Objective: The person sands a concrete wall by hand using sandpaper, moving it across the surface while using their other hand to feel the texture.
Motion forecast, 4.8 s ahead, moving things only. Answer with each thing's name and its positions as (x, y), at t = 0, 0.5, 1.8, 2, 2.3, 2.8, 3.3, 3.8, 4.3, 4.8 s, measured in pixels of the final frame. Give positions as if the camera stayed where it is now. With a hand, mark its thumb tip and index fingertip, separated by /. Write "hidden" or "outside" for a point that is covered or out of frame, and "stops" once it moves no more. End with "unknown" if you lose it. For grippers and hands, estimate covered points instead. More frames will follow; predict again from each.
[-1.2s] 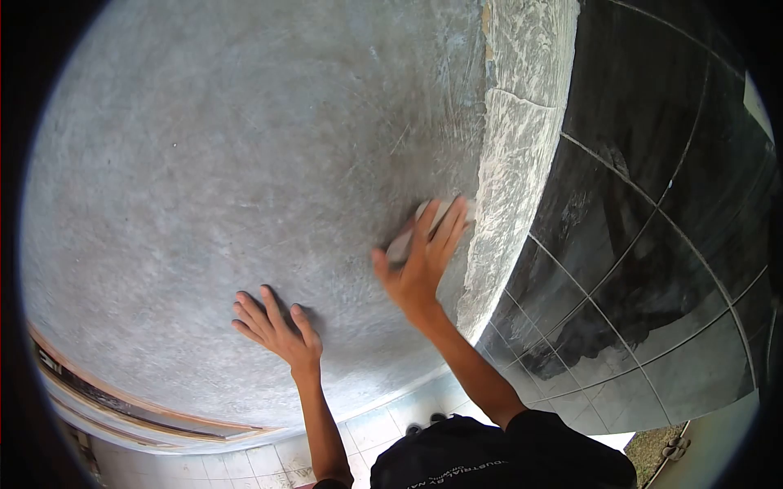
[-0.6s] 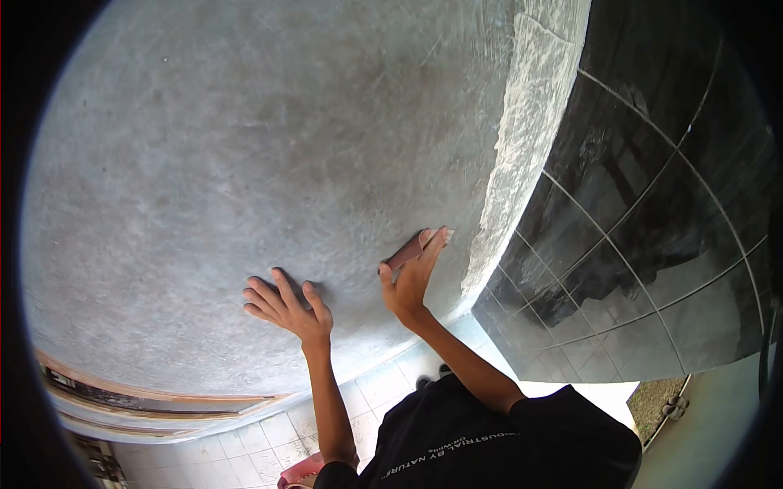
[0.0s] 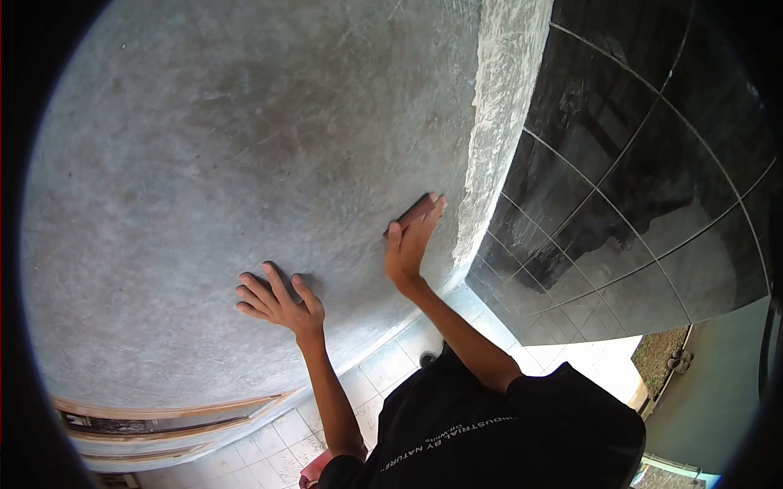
reddish-brown folded sandpaper: (414, 215) (419, 211) (452, 203) (462, 196) (442, 212) (443, 203) (428, 207) (434, 182) (458, 148) (453, 161)
right hand: (401, 216)/(439, 195) (405, 212)/(438, 196) (447, 198)/(463, 196) (454, 190)/(468, 189) (440, 209)/(450, 201) (439, 199)/(459, 192) (417, 206)/(445, 189) (418, 186)/(450, 162) (429, 160)/(465, 139) (425, 173)/(464, 141)

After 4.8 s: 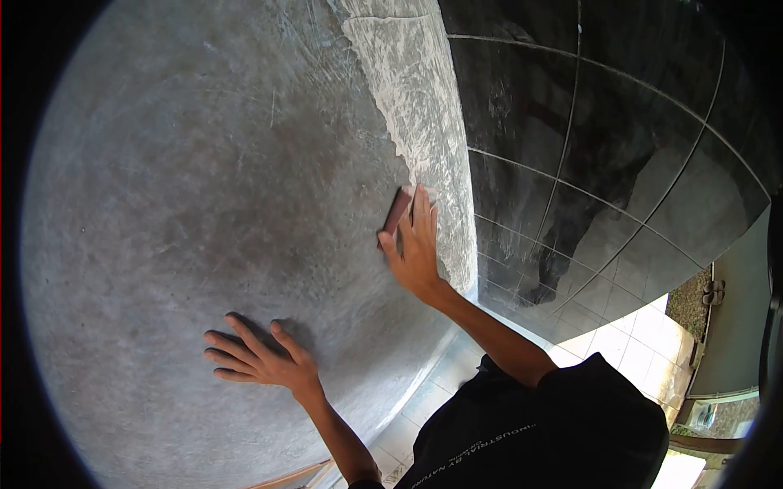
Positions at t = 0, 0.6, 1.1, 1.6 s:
reddish-brown folded sandpaper: (400, 214) (401, 202) (398, 208) (398, 122)
right hand: (378, 234)/(405, 190) (380, 229)/(407, 183) (378, 228)/(406, 183) (377, 153)/(399, 105)

